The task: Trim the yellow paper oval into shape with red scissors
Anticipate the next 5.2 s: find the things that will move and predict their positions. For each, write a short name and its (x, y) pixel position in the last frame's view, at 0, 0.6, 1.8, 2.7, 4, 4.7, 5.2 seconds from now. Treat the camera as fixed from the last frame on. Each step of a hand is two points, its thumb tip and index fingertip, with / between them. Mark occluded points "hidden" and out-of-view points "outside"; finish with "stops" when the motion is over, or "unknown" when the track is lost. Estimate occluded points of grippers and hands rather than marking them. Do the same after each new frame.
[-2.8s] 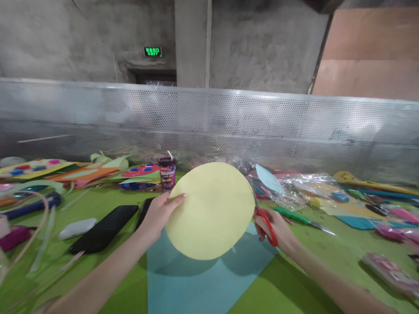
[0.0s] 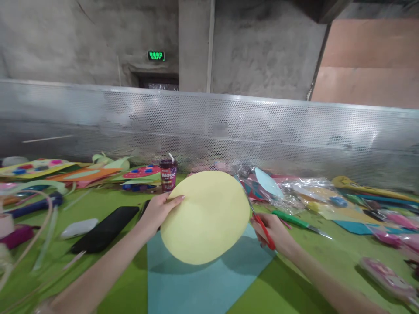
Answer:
yellow paper oval: (206, 217) (205, 219) (206, 223) (206, 225) (205, 229) (206, 234) (204, 233)
left hand: (185, 197)/(185, 196) (185, 198)/(186, 197) (187, 200)/(188, 199) (187, 201)/(188, 200) (187, 202)/(188, 204) stops

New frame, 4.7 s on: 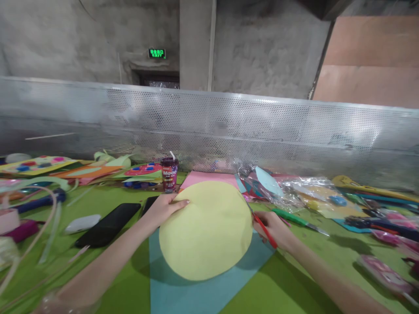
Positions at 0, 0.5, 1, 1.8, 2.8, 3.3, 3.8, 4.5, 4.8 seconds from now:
yellow paper oval: (206, 230) (204, 230) (204, 231) (205, 236) (205, 246) (204, 246) (203, 246) (203, 251) (204, 252)
left hand: (190, 202)/(189, 205) (189, 201)/(189, 203) (188, 202)/(188, 205) (190, 205)/(190, 206) (191, 209)/(192, 213) (191, 209)/(191, 213) (190, 209)/(191, 213) (191, 212)/(192, 216) (191, 212)/(191, 216)

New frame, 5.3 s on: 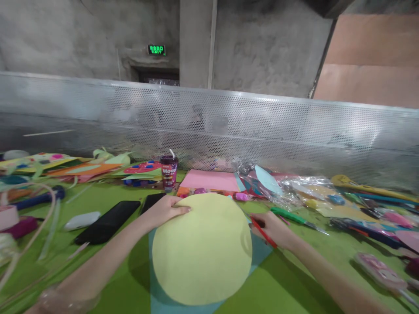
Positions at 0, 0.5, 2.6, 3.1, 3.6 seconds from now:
yellow paper oval: (202, 249) (203, 248) (190, 183) (190, 187) (190, 188)
red-handled scissors: (261, 229) (260, 228) hidden (283, 224) (283, 224)
large light blue paper sheet: (196, 310) (196, 310) (240, 284) outside outside
left hand: (190, 210)/(189, 215) (190, 209)/(189, 214) (177, 189)/(184, 187) (178, 193)/(184, 188) (178, 194)/(183, 189)
right hand: (253, 226)/(258, 233) (252, 225)/(255, 231) (264, 227)/(266, 228) unknown

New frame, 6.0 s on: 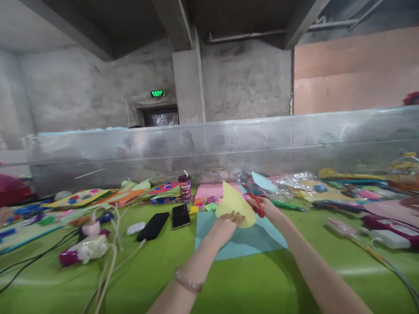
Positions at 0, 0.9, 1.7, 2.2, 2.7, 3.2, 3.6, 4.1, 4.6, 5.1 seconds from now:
yellow paper oval: (234, 206) (235, 188) (219, 196) (221, 199) stops
red-handled scissors: (257, 203) (266, 196) (258, 202) (257, 206) stops
right hand: (249, 197)/(248, 203) (256, 196)/(255, 193) (252, 199)/(255, 205) (250, 205)/(253, 210) (250, 206)/(254, 211) (250, 205)/(253, 211) (250, 205)/(253, 211) (250, 206)/(253, 212) (252, 205)/(255, 209) (252, 209)/(254, 211)

